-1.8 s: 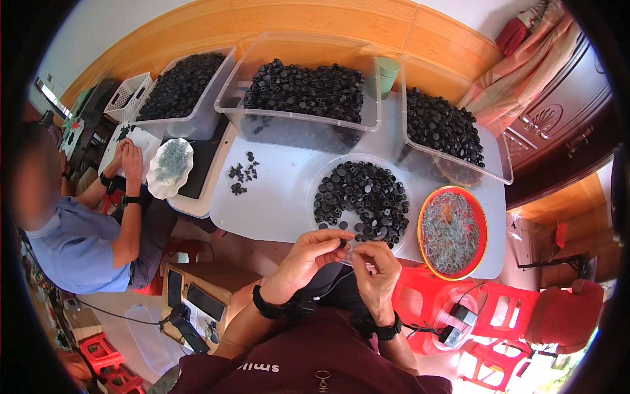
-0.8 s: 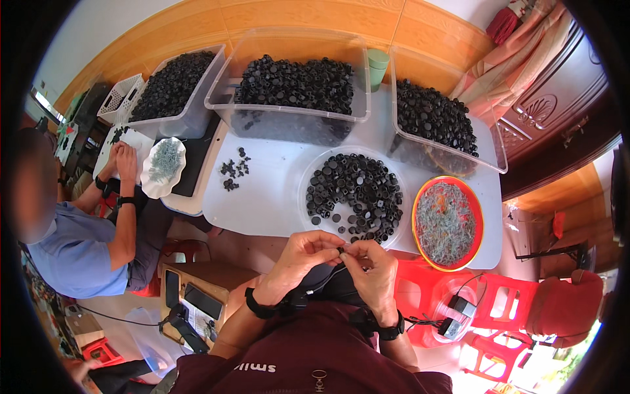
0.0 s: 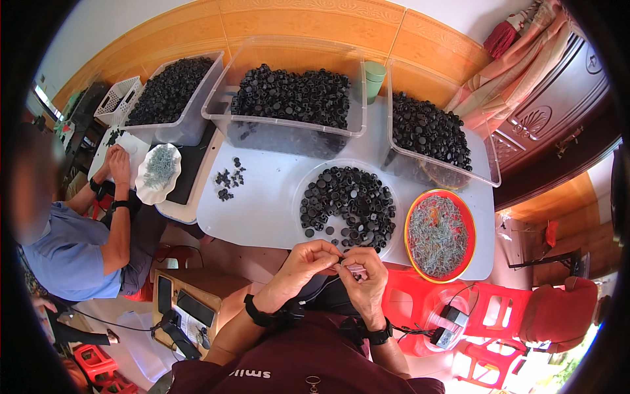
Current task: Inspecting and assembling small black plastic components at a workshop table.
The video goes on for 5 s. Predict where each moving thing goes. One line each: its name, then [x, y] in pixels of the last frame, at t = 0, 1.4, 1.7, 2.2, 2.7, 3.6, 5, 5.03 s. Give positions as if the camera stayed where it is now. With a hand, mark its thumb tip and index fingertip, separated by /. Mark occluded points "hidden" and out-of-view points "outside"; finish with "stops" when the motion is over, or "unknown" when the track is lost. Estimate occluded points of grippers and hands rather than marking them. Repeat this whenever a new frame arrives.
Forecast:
small black plastic insert: [341, 259] [337, 258] [329, 255] [327, 253] [326, 257] [329, 258] hidden hidden
round black plastic cap: hidden [320, 245] [320, 248] [324, 249] [325, 254] [327, 257] [345, 258] [345, 258]
left hand: [334, 257]/[339, 255] [310, 244]/[322, 234] [312, 248]/[321, 235] [316, 253]/[323, 239] [317, 259]/[325, 247] [317, 258]/[325, 248] [335, 259]/[343, 248] [336, 259]/[343, 249]
right hand: [336, 267]/[345, 262] [334, 266]/[340, 252] [325, 264]/[332, 248] [326, 259]/[334, 247] [324, 263]/[337, 257] [327, 266]/[339, 261] [345, 267]/[355, 266] [345, 267]/[355, 266]

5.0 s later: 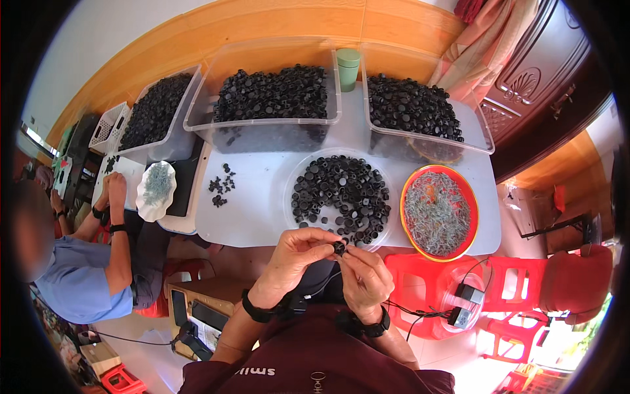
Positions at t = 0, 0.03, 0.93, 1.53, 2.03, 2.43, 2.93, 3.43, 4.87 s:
left hand: [329, 249]/[336, 237] [329, 249]/[336, 238] [327, 245]/[331, 239] [325, 247]/[333, 239] [324, 245]/[332, 241] [321, 247]/[326, 238] [286, 237]/[290, 230] [312, 247]/[317, 236] [302, 244]/[308, 241]
right hand: [341, 256]/[349, 254] [341, 256]/[349, 254] [337, 252]/[339, 244] [330, 252]/[335, 242] [328, 250]/[334, 241] [322, 262]/[330, 243] [320, 262]/[324, 247] [361, 224]/[364, 207] [334, 238]/[330, 229]

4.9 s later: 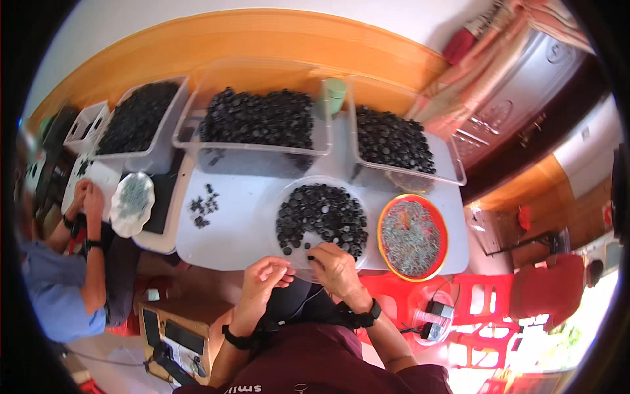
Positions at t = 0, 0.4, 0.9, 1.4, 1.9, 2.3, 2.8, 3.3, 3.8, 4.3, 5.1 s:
small black plastic insert: [311, 258] [304, 274] [301, 273] [301, 274] [303, 273] [299, 273] [308, 274] [307, 275] [309, 276] [310, 278] [372, 264]
small metal wire spring: hidden hidden hidden hidden [406, 232] [408, 234] [362, 255] [313, 276] hidden hidden hidden
left hand: [287, 267]/[292, 264] [295, 272]/[301, 264] [296, 273]/[299, 266] [296, 273]/[299, 268] [296, 272]/[298, 266] [292, 274]/[296, 267] [302, 278]/[305, 266] [300, 278]/[303, 268] [303, 279]/[306, 271] [305, 279]/[309, 273] [344, 250]/[352, 243]
right hand: [316, 261]/[314, 253] [306, 281]/[302, 265] [398, 259]/[399, 252] [402, 248]/[404, 246] [407, 241]/[405, 234] [410, 237]/[412, 237] [366, 257]/[365, 252] [317, 277]/[316, 273] [317, 279]/[317, 275] [313, 285]/[313, 275] [367, 269]/[373, 261]

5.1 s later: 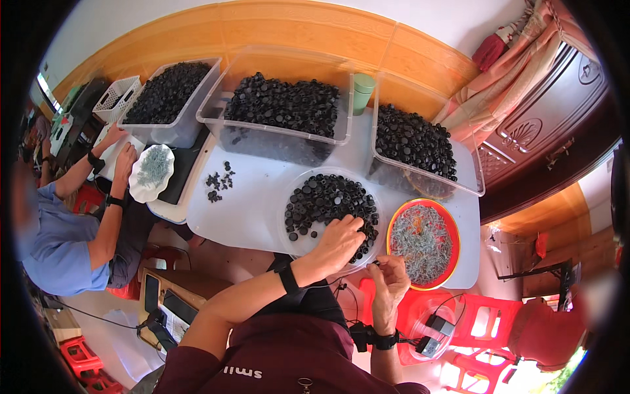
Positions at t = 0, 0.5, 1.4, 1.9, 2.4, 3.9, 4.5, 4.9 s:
small black plastic insert: [376, 263] [363, 260] [356, 265] [342, 260] [312, 262] hidden hidden hidden
round black plastic cap: hidden hidden hidden [321, 250] [306, 257] [313, 264] stops
left hand: [351, 245]/[360, 239] [326, 242]/[334, 236] [326, 241]/[332, 233] [315, 253]/[320, 242] [296, 257]/[305, 247] [304, 268]/[312, 255] stops
right hand: [371, 268]/[378, 260] [361, 266]/[367, 259] [353, 269]/[359, 263] [340, 266]/[344, 257] [310, 268]/[315, 256] [312, 272]/[322, 268] [316, 274]/[325, 271] [317, 275]/[325, 275]

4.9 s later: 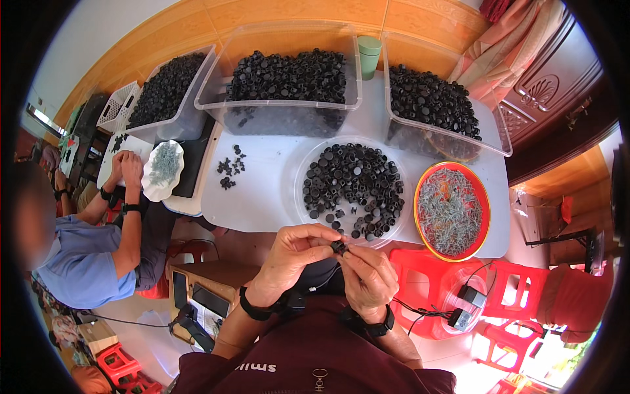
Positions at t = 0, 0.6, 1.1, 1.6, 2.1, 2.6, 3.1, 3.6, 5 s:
round black plastic cap: [339, 246] [336, 244] [334, 242] [333, 244] [329, 236] [333, 233] [337, 233] [334, 240] [349, 237]
left hand: [329, 248]/[336, 237] [327, 246]/[333, 235] [328, 246]/[334, 236] [328, 247]/[334, 239] [324, 239]/[328, 232] [327, 237]/[334, 228] [328, 238]/[336, 227] [328, 237]/[333, 229] [316, 237]/[329, 238]
right hand: [340, 255]/[348, 255] [340, 255]/[346, 251] [338, 253]/[341, 250] [335, 251]/[339, 244] [331, 245]/[337, 237] [334, 241]/[340, 235] [333, 237]/[340, 230] [332, 246]/[339, 234] [349, 241]/[353, 230]

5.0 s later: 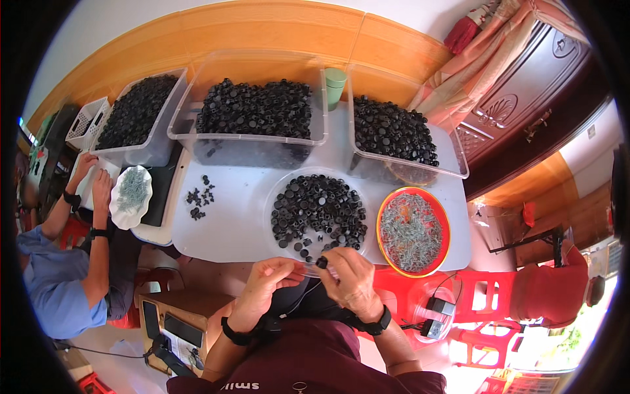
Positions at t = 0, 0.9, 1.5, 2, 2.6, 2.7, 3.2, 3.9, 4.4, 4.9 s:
round black plastic cap: [322, 262] [326, 250] hidden hidden hidden hidden hidden hidden hidden hidden
small black plastic insert: hidden hidden hidden hidden [306, 253] [305, 263] [301, 264] [305, 267] [297, 265] [304, 271]
small metal wire spring: hidden hidden hidden hidden hidden hidden hidden hidden [398, 234] [309, 273]
right hand: [321, 266]/[326, 256] [320, 253]/[328, 241] [418, 174]/[425, 154] [339, 238]/[338, 234] [316, 259]/[315, 251] [311, 266]/[311, 257] [369, 247]/[374, 236] [400, 234]/[406, 232] [402, 236]/[402, 231] [315, 279]/[311, 273]

